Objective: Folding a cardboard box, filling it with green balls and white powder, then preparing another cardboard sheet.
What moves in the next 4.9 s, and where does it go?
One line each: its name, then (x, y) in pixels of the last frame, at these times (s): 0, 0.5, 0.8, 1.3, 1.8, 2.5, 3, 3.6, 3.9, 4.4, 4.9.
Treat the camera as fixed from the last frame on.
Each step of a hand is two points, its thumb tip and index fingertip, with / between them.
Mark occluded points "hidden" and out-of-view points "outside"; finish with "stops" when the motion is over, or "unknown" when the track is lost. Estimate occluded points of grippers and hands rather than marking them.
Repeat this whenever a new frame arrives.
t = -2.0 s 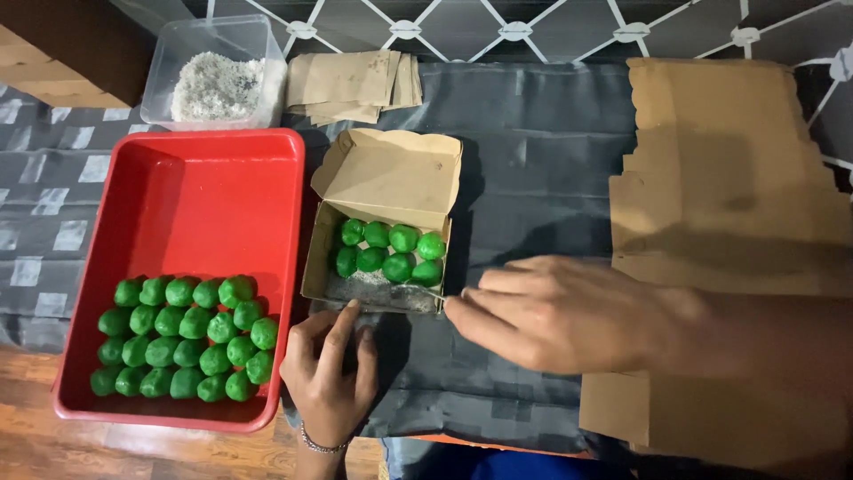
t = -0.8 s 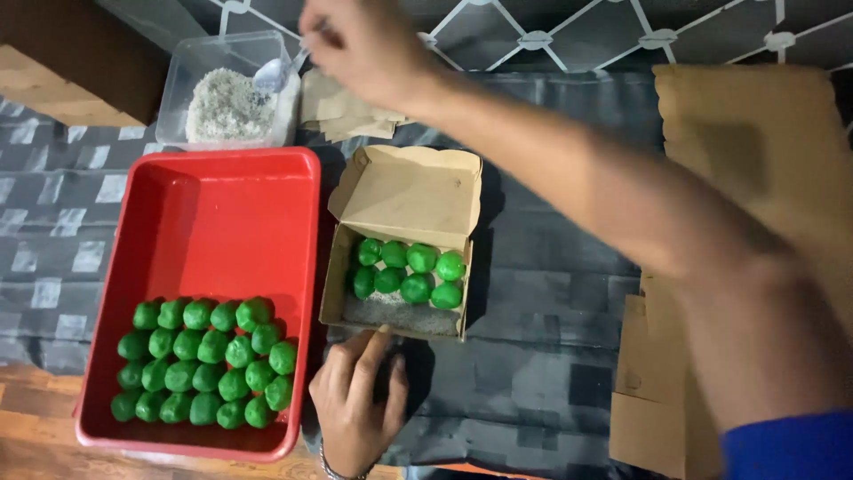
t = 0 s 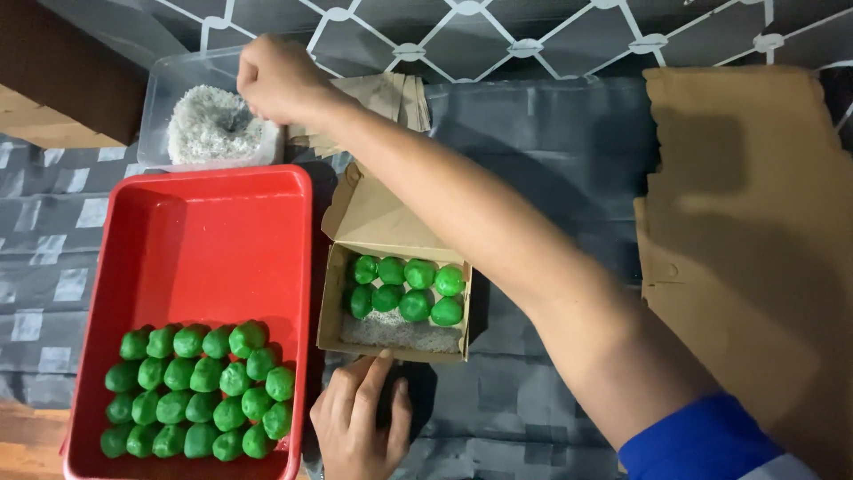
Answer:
white plastic spoon: (241, 112) (238, 93) (254, 93) (410, 236) (469, 319) (479, 349) (487, 273) (249, 114) (256, 111) stops
small cardboard box with green balls: (397, 287) (397, 287) (398, 289) (398, 293) (400, 292) (400, 294) (400, 293) (400, 291) (399, 290) (438, 286) (501, 267)
left hand: (401, 381)/(388, 354) (401, 383)/(389, 353) (403, 383)/(390, 354) (401, 385)/(389, 357) (400, 384)/(386, 364) (398, 384)/(383, 364) (396, 382)/(376, 360) (389, 369)/(345, 338) (389, 364)/(331, 336) (422, 371)/(380, 331) (480, 378)/(444, 315)
right hand: (264, 87)/(256, 112) (273, 77)/(265, 78) (293, 75)/(288, 80) (475, 224)/(458, 227) (528, 329)/(505, 329) (552, 389)/(535, 384) (570, 249)/(542, 260) (255, 99)/(260, 113) (322, 130)/(310, 105) (488, 226)/(485, 170) (573, 194)/(563, 150)

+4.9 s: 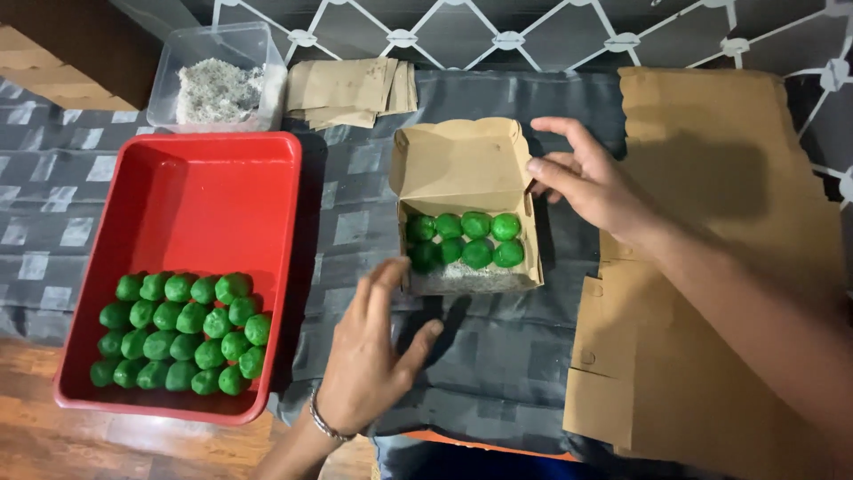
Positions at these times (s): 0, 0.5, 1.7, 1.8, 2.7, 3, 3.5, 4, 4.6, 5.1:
left hand: (434, 322)/(406, 263) (416, 271)/(368, 212) (380, 224)/(386, 214) (386, 231)/(395, 208) (411, 291)/(416, 250) (417, 292)/(419, 245) (409, 289)/(411, 245) (404, 291)/(415, 268) (456, 321)/(442, 247) (427, 287)/(390, 224)
right hand: (534, 166)/(530, 128) (531, 170)/(522, 115) (533, 210)/(512, 176) (550, 226)/(522, 193) (533, 286)/(528, 264) (530, 286)/(521, 268) (532, 286)/(520, 268) (535, 286)/(530, 275) (525, 237)/(519, 179) (516, 240)/(518, 187)

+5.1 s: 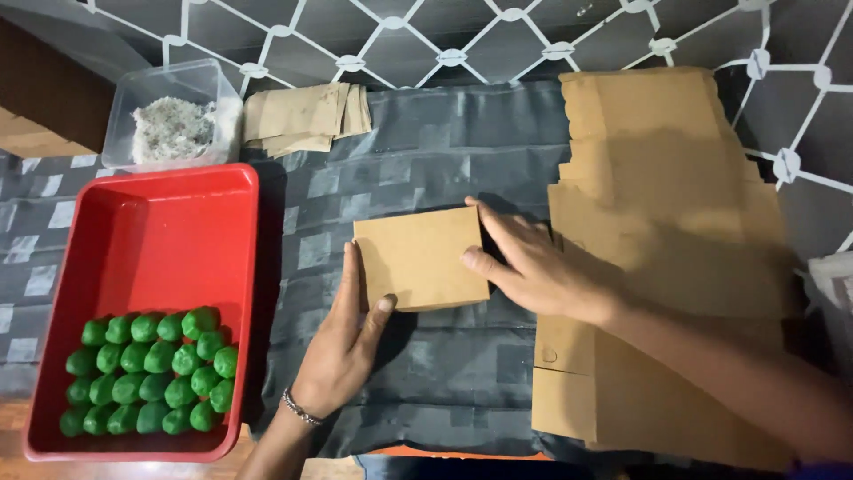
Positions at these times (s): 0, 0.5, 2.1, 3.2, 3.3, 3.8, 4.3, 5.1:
small cardboard box with green balls: (421, 259) (419, 253) hidden hidden hidden hidden (32, 159) (19, 150)
right hand: (467, 249)/(469, 197) (473, 243)/(461, 193) (479, 231)/(474, 196) (477, 242)/(469, 206) (477, 243)/(470, 205) (475, 240)/(466, 212) stops

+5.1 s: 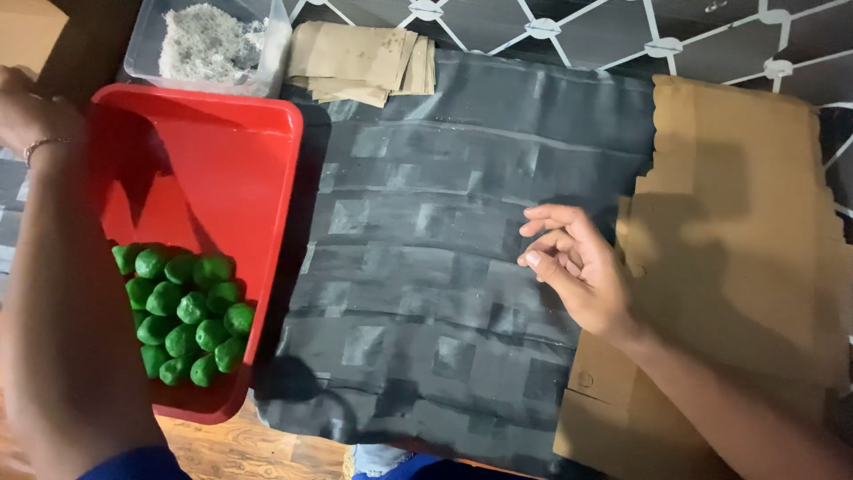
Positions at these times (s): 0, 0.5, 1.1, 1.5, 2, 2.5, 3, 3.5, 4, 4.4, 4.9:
small cardboard box with green balls: (35, 43) (103, 103) stops
flat die-cut cardboard sheet: (733, 200) (733, 200) (733, 200) (733, 200) (733, 224) (731, 217) (730, 224) (763, 185) outside (756, 179) (543, 227)
left hand: (60, 109)/(44, 97) (124, 71)/(120, 78) (521, 377)/(521, 283) (491, 423)/(488, 395) outside/(549, 450) outside/(601, 418) (513, 465)/(517, 400) outside/(633, 401) outside/(637, 375) (651, 467)/(641, 357) (429, 351)/(465, 310)
right hand: (535, 255)/(530, 220) (615, 261)/(612, 221) (654, 366)/(668, 287) (674, 372)/(686, 309) (718, 342)/(720, 334) (705, 367)/(713, 326) (765, 350)/(758, 332) outside outside outside (643, 370)/(702, 297)

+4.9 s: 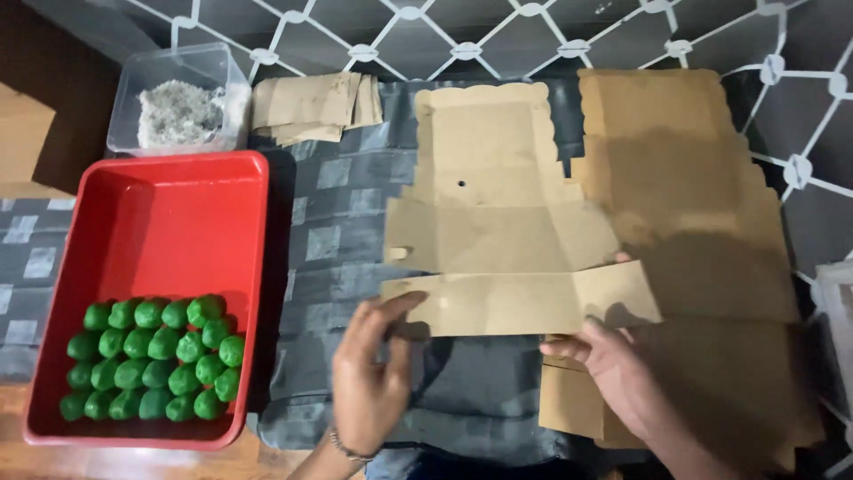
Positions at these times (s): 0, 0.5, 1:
flat die-cut cardboard sheet: (500, 220) (418, 249) (435, 230)
left hand: (394, 339)/(419, 296) (442, 377)/(399, 300) (443, 369)/(436, 310)
right hand: (588, 324)/(629, 251) (489, 364)/(465, 309) (435, 194)/(433, 133)

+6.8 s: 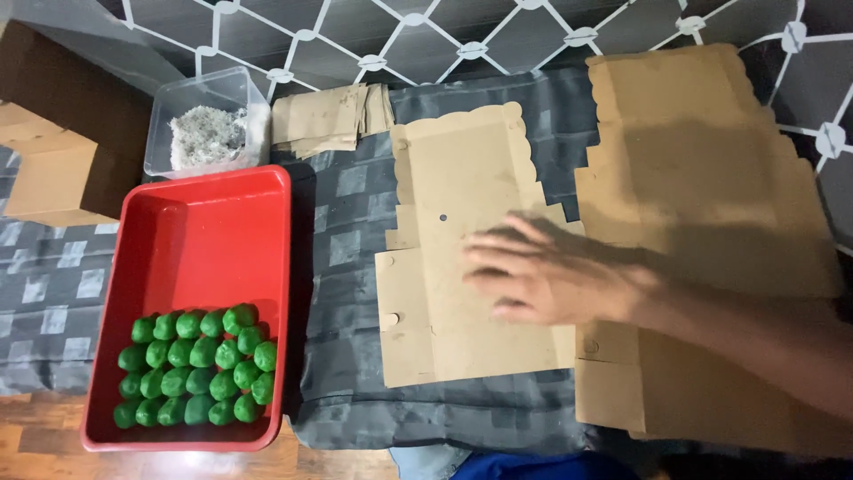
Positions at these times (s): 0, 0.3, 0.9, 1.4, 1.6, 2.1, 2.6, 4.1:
flat die-cut cardboard sheet: (473, 247) (466, 232) (465, 232) (468, 234) (466, 236) (466, 228) (469, 234) (454, 234)
right hand: (492, 314)/(473, 290) (480, 301)/(447, 260) (497, 258)/(478, 195) (427, 157)/(426, 101) (403, 231)/(384, 175) (416, 311)/(382, 274) (492, 190)/(479, 131) (527, 345)/(512, 326)

